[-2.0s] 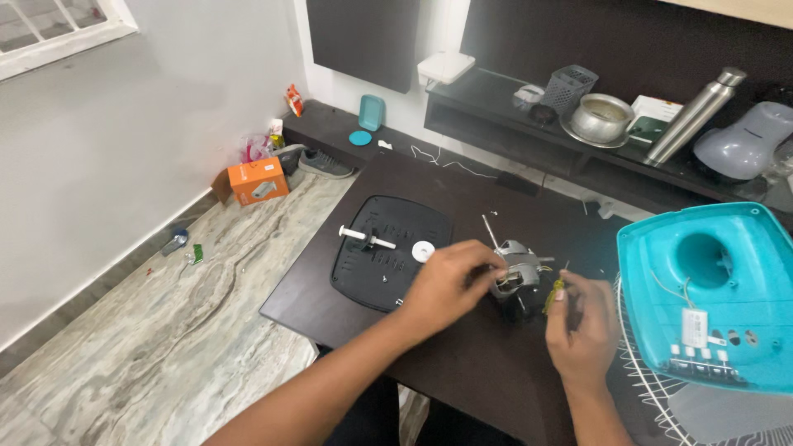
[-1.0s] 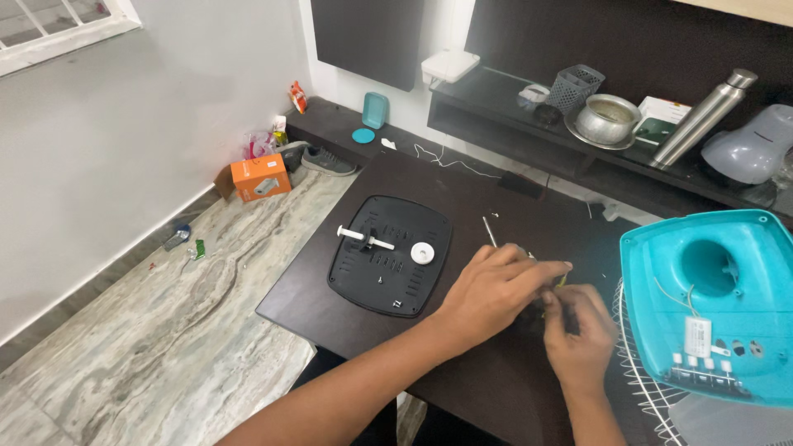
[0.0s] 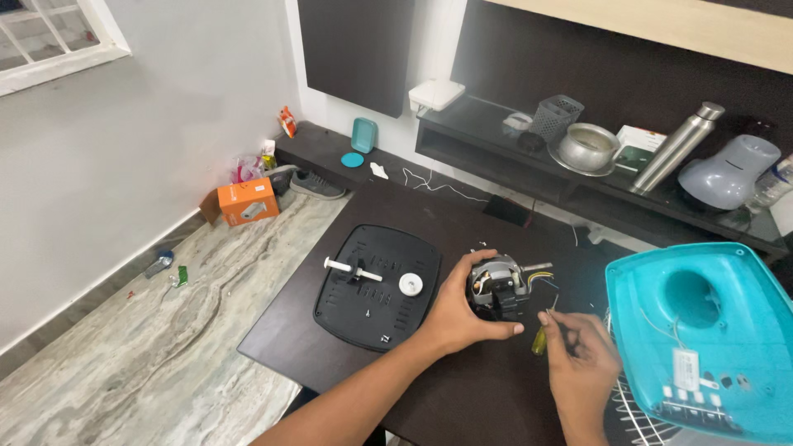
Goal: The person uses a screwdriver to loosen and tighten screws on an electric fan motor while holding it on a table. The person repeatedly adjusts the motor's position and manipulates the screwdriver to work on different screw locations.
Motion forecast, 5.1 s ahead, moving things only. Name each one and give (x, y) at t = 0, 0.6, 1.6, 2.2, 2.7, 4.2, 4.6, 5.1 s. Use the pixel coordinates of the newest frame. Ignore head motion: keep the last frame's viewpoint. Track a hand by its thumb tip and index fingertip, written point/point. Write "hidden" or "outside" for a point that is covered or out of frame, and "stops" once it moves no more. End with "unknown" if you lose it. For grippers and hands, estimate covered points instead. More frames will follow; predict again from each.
left hand: (518, 331)/(497, 254) (511, 318)/(500, 257) (502, 302)/(484, 259) (505, 316)/(480, 259) (507, 320)/(483, 263) (524, 343)/(500, 256) (522, 335)/(493, 255) (527, 354)/(498, 260)
right hand: (545, 318)/(551, 312) (542, 319)/(550, 313) (540, 323)/(542, 311) (516, 329)/(518, 320) (516, 328)/(519, 319) (545, 326)/(549, 313) (535, 310)/(532, 299) (527, 320)/(523, 308)

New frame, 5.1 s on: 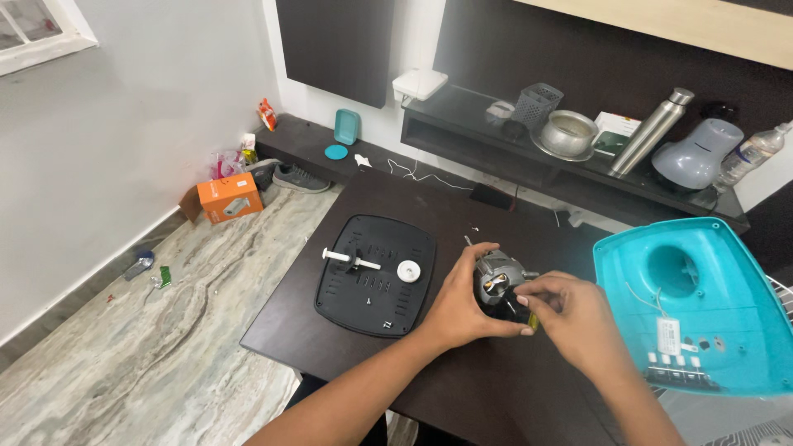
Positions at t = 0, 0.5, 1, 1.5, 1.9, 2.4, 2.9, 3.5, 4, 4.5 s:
yellow-handled screwdriver: (534, 317) (534, 317) (534, 317) (555, 319) (576, 324) (567, 331) (559, 328) (554, 322) (553, 340) (546, 348)
right hand: (522, 301)/(518, 290) (518, 302)/(521, 294) (528, 297)/(526, 295) (544, 331)/(556, 321) (560, 333)/(563, 314) (541, 331)/(544, 310) (538, 330)/(541, 312) (538, 325)/(541, 311) (541, 334)/(548, 322) (539, 339)/(550, 329)

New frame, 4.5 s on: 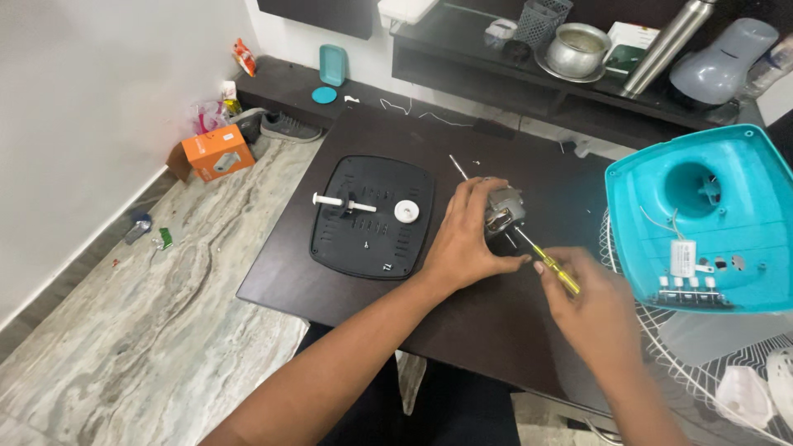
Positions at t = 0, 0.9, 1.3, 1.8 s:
yellow-handled screwdriver: (549, 261) (534, 248) (544, 256) (544, 260)
right hand: (541, 267)/(552, 257) (544, 258)/(527, 265) (537, 269)/(546, 255) (536, 269)/(547, 261)

